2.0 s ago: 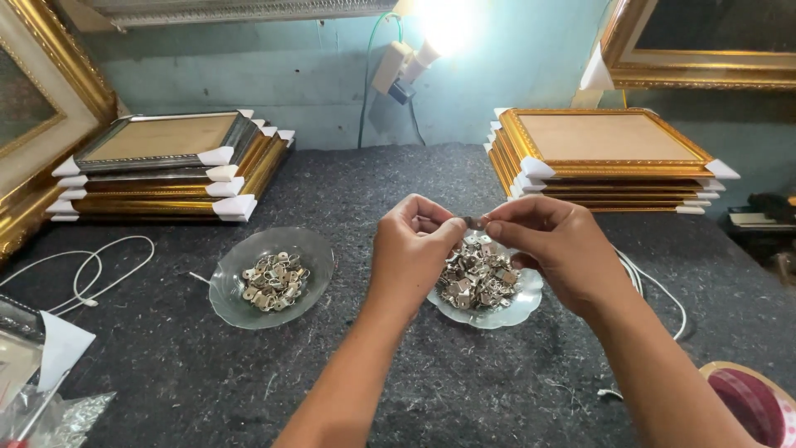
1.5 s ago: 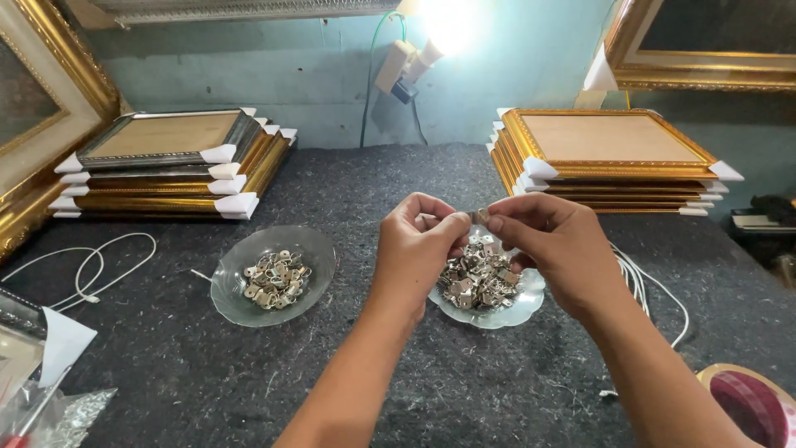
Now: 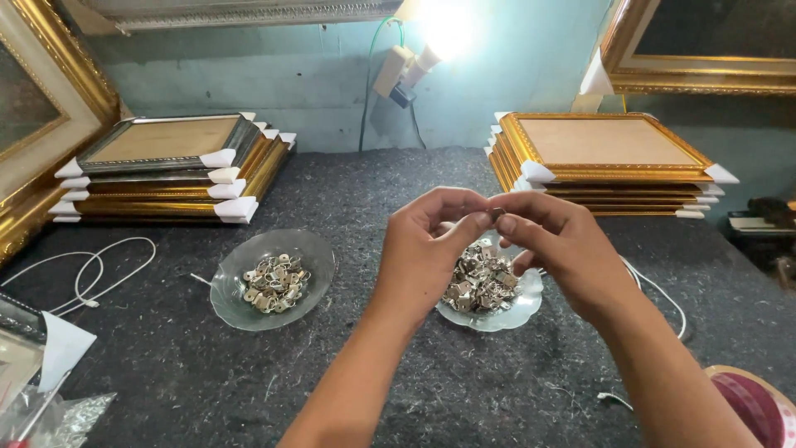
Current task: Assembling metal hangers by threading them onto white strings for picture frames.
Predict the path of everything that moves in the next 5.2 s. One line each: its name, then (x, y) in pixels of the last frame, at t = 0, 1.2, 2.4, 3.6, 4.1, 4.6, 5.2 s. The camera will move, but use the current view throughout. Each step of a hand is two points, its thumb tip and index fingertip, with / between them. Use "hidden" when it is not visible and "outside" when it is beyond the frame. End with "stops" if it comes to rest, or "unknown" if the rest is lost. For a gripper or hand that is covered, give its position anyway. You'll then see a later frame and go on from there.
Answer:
left hand: (487, 213)/(488, 197) (486, 222)/(485, 210) (482, 219)/(483, 209) (477, 213)/(486, 208) (489, 223)/(491, 226) (491, 221)/(495, 231) (495, 207)/(501, 209)
right hand: (494, 223)/(488, 207) (494, 214)/(496, 217) (491, 203)/(495, 200) (490, 221)/(482, 227) (503, 227)/(505, 257) (512, 228)/(507, 253) (509, 211)/(506, 209)

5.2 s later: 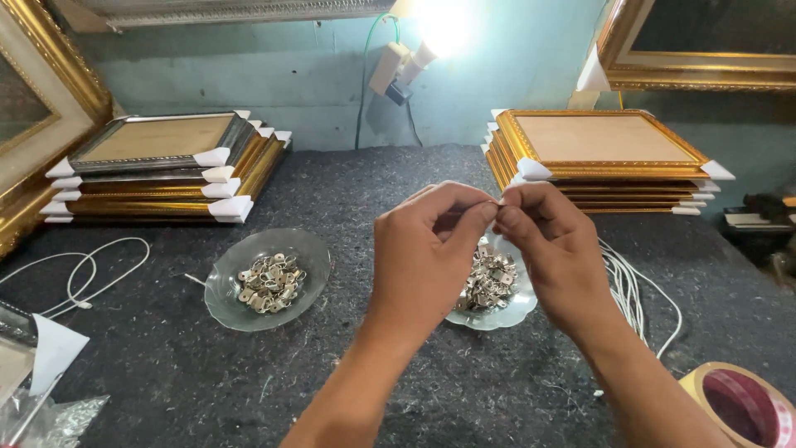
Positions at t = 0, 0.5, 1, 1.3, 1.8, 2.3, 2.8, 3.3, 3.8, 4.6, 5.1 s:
small silver metal hanger: (499, 205) (476, 210) (479, 201) (485, 199) (482, 200) (483, 202) (487, 201) (496, 207) (488, 203) (486, 202) (470, 193)
left hand: (490, 206)/(497, 207) (468, 210)/(471, 210) (476, 207)/(474, 195) (478, 209)/(479, 191) (477, 202)/(478, 194) (470, 206)/(485, 196) (473, 206)/(484, 182) (486, 214)/(504, 210) (477, 207)/(489, 206) (467, 208)/(475, 198) (458, 202)/(455, 195)
right hand: (505, 210)/(502, 208) (492, 206)/(475, 211) (482, 209)/(481, 193) (484, 215)/(495, 193) (487, 208)/(485, 196) (485, 215)/(468, 216) (491, 212)/(476, 231) (495, 214)/(486, 248) (491, 214)/(474, 238) (493, 206)/(501, 199) (484, 217)/(484, 211)

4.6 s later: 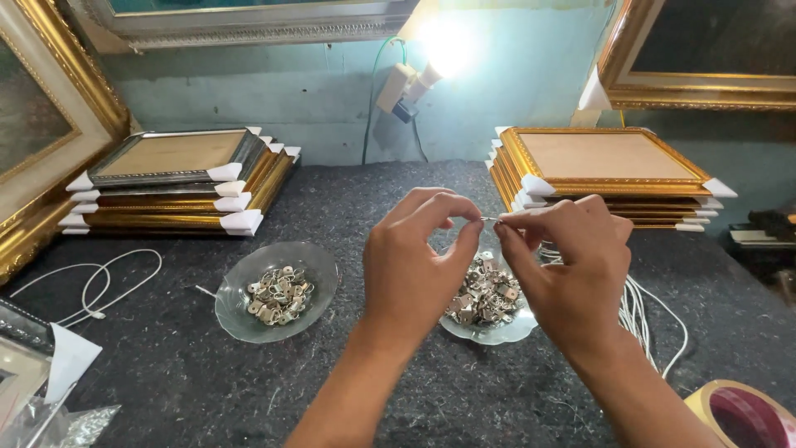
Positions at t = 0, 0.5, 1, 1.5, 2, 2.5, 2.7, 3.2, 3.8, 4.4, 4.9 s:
small silver metal hanger: (489, 219) (474, 211) (302, 186) hidden hidden hidden hidden hidden hidden hidden hidden
small silver metal hanger: hidden hidden hidden hidden hidden hidden hidden (486, 244) (463, 238) (460, 239) (472, 237)
left hand: (470, 226)/(479, 216) (462, 219)/(459, 212) (286, 188)/(295, 195) (173, 185)/(200, 194) (235, 175)/(258, 187) (464, 272)/(465, 273) (462, 266)/(465, 264) (481, 254)/(479, 242) (457, 242)/(458, 224) (447, 237)/(455, 225) (457, 238)/(456, 220)
right hand: (495, 223)/(503, 217) (487, 233)/(487, 227) (458, 316)/(464, 308) (453, 323)/(463, 307) (468, 301)/(470, 296) (489, 311)/(482, 297) (485, 290)/(482, 288) (489, 252)/(489, 237) (500, 305)/(503, 300) (486, 255)/(481, 245) (486, 239)/(486, 228)

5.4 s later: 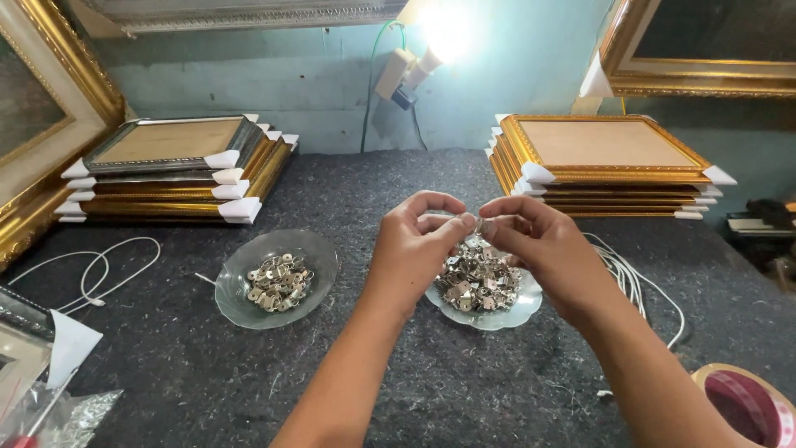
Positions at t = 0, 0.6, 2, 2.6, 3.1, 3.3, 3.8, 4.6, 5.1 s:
small silver metal hanger: (478, 223) (481, 211) (489, 211) (490, 209) (490, 206) (491, 209) (499, 216) (492, 206) (498, 207)
left hand: (466, 222)/(463, 212) (480, 222)/(470, 207) (479, 215)/(473, 202) (484, 217)/(483, 205) (480, 209)/(487, 199) (477, 213)/(491, 200) (489, 221)/(494, 217) (484, 214)/(485, 211) (487, 215)/(495, 209)
right hand: (480, 235)/(482, 213) (487, 222)/(488, 208) (507, 199)/(492, 206) (493, 210)/(494, 204) (499, 214)/(506, 200) (496, 215)/(492, 200) (501, 223)/(512, 255) (499, 205)/(495, 206) (508, 207)/(490, 207)

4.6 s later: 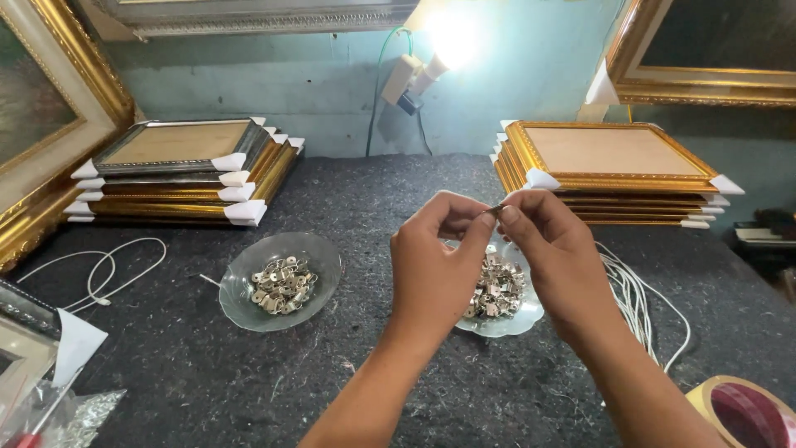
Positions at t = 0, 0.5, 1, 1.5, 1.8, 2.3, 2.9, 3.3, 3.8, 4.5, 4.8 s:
small silver metal hanger: (495, 210) (501, 212) (489, 212) (493, 213) (497, 217) (502, 221) (485, 209) (481, 212) (250, 172) hidden hidden
left hand: (487, 219)/(488, 215) (490, 219)/(498, 214) (479, 217)/(478, 208) (487, 219)/(497, 208) (487, 223)/(498, 213) (491, 226)/(502, 221) (474, 216)/(471, 205) (472, 221)/(467, 210) (236, 179)/(248, 181) (304, 187)/(313, 177) (419, 241)/(400, 224)
right hand: (503, 210)/(498, 211) (511, 212)/(494, 212) (514, 199)/(490, 209) (498, 220)/(502, 208) (499, 221)/(501, 217) (504, 220)/(511, 216) (525, 201)/(507, 198) (524, 204)/(510, 199) (513, 213)/(497, 214) (548, 234)/(534, 234) (539, 241)/(519, 248)

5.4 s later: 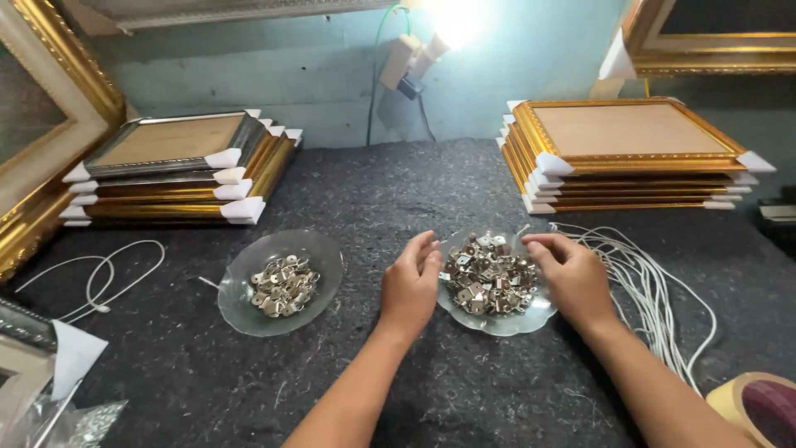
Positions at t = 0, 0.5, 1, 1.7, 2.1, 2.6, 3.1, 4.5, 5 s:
small silver metal hanger: hidden hidden (492, 259) (480, 260) (483, 262) (483, 264) (482, 262) (487, 220) (490, 222)
left hand: (436, 255)/(433, 233) (474, 259)/(469, 232) (504, 285)/(496, 262) (486, 267)/(485, 252) (489, 268)/(489, 252) (489, 270)/(489, 254) (487, 270)/(490, 252) (479, 231)/(473, 176) (481, 234)/(468, 172)
right hand: (530, 243)/(522, 239) (500, 271)/(503, 270) (499, 263)/(504, 260) (516, 289)/(518, 288) (511, 282)/(521, 288) (515, 288)/(519, 289) (516, 263)/(513, 274) (515, 228)/(508, 214) (520, 225)/(517, 211)

